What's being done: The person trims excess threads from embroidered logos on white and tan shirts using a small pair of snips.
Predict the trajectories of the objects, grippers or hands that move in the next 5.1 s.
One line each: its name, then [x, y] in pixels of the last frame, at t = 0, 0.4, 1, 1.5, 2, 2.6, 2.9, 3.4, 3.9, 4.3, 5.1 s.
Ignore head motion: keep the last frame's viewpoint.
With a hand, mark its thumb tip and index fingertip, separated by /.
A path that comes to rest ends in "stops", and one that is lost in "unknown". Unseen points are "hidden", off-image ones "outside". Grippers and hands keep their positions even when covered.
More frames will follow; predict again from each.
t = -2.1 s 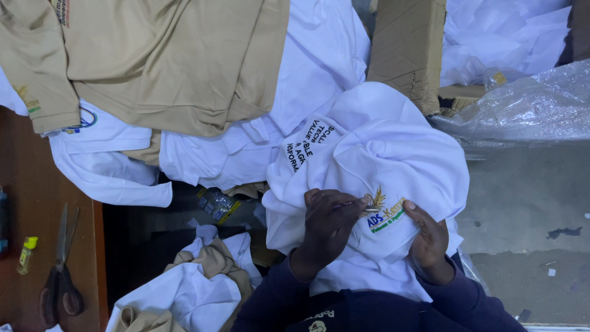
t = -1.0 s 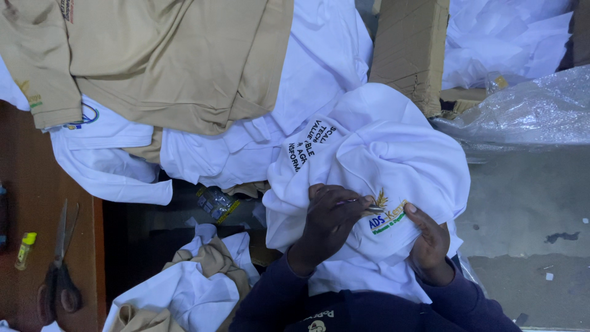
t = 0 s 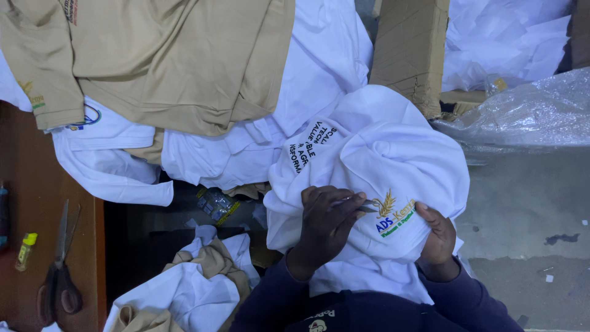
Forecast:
right hand: [421, 204]/[396, 198] [436, 213]/[420, 208] [420, 204]/[394, 196] [423, 204]/[399, 200] [424, 206]/[399, 201] [422, 208]/[399, 199] [423, 210]/[400, 202] [431, 213]/[412, 207] [423, 212]/[402, 205] [427, 214]/[410, 207] [419, 211]/[401, 199]

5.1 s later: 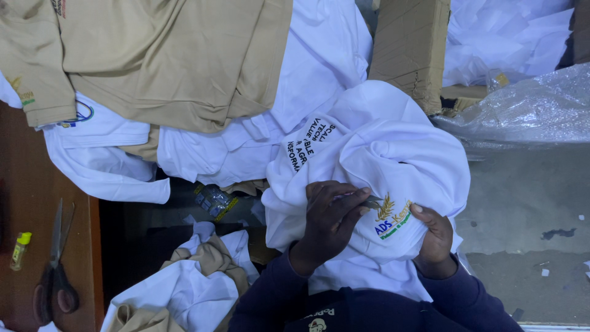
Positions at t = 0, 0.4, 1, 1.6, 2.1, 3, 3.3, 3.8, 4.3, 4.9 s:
small metal thread snips: [370, 201] [370, 200] [370, 202] [374, 202] [366, 200] [303, 203] [280, 205] [335, 256] [379, 299] [302, 249]
white embroidered shirt: [370, 178] [370, 177] [370, 178] [370, 177] [370, 177] [372, 194] [381, 198] [370, 189] stops
left hand: [367, 208]/[371, 190] [366, 208]/[370, 189] [367, 211]/[371, 192] [370, 210]/[373, 191] [367, 205]/[370, 191] outside [288, 181]/[269, 149] outside/[414, 329] [380, 285]/[407, 278] [328, 240]/[345, 218]
right hand: [419, 210]/[400, 197] [415, 207]/[393, 194] [414, 209]/[394, 195] [420, 210]/[400, 202] [426, 216]/[407, 213] [428, 219]/[386, 192] [410, 224]/[384, 204] [423, 203]/[396, 208] [424, 195]/[391, 218] [422, 200]/[396, 187]

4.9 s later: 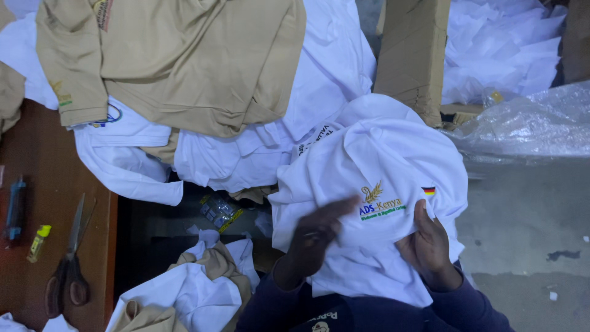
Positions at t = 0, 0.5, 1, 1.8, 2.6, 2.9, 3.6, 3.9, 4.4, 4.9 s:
small metal thread snips: [313, 236] hidden hidden [357, 234] [366, 207] [367, 204] [376, 222] stops
white embroidered shirt: [371, 188] [377, 184] [376, 189] [377, 184] [371, 184] [372, 175] [362, 181] stops
left hand: [337, 226]/[353, 210] [357, 199]/[372, 182] [324, 204]/[332, 182] [360, 222]/[372, 198] [371, 209]/[367, 169] [378, 211]/[371, 173] [374, 230]/[377, 209] [373, 230]/[377, 209] [379, 232]/[379, 208] [377, 226]/[377, 209]
right hand: [424, 199]/[399, 189] [413, 214]/[395, 200] [361, 279]/[354, 231] [389, 247]/[372, 230] [404, 215]/[386, 172] [393, 190]/[379, 168] [403, 209]/[387, 188] stops

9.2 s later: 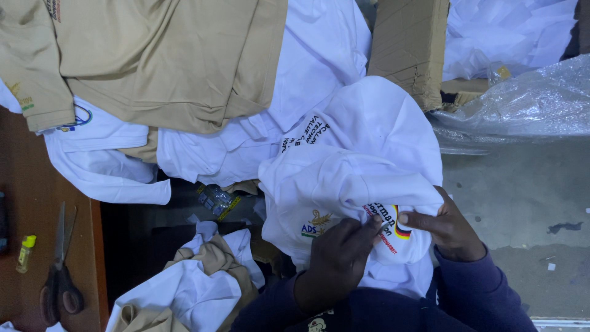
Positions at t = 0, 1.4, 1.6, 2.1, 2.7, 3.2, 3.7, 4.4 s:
small metal thread snips: [378, 228] [367, 227] [368, 227] [367, 227] [369, 225] [391, 321] hidden hidden
white embroidered shirt: [358, 178] [357, 178] [357, 178] [356, 178] [357, 178] [360, 185] [359, 210] [363, 199]
left hand: [374, 236]/[379, 220] [365, 235]/[366, 216] [365, 236]/[366, 215] [364, 236]/[368, 214] [366, 234]/[369, 216] [376, 312]/[407, 318] [316, 222]/[318, 197] outside
right hand: [399, 219]/[387, 194] [395, 222]/[383, 195] [394, 224]/[381, 194] [393, 223]/[384, 195] [393, 224]/[383, 194] [394, 258]/[371, 222] [419, 214]/[410, 207] [373, 203]/[397, 214]

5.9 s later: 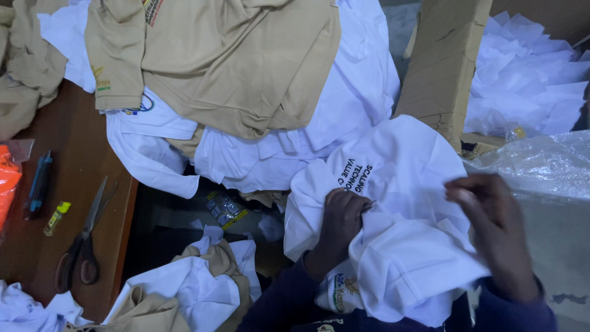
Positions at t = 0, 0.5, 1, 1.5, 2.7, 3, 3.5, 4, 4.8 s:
small metal thread snips: hidden hidden hidden hidden hidden [380, 292] [333, 283] [342, 278] [349, 265]
white embroidered shirt: [392, 217] [371, 216] [363, 222] outside stops
tan embroidered shirt: [217, 57] [217, 57] [225, 53] [295, 177] [397, 229] [404, 229] [400, 255] [392, 243] [389, 221]
left hand: [360, 208]/[369, 206] [353, 196]/[366, 188] [274, 131]/[282, 116] [411, 320]/[435, 329] [386, 307]/[399, 297] [385, 296]/[387, 286] [349, 275]/[356, 259] [351, 275]/[359, 270] [358, 269]/[365, 267]
right hand: [455, 191]/[457, 184] [416, 198]/[418, 191] [364, 211]/[366, 188] [409, 221]/[370, 199] [503, 222]/[511, 213] [468, 271]/[447, 270] [373, 291]/[382, 272] [382, 285]/[378, 273] [349, 268]/[366, 231]

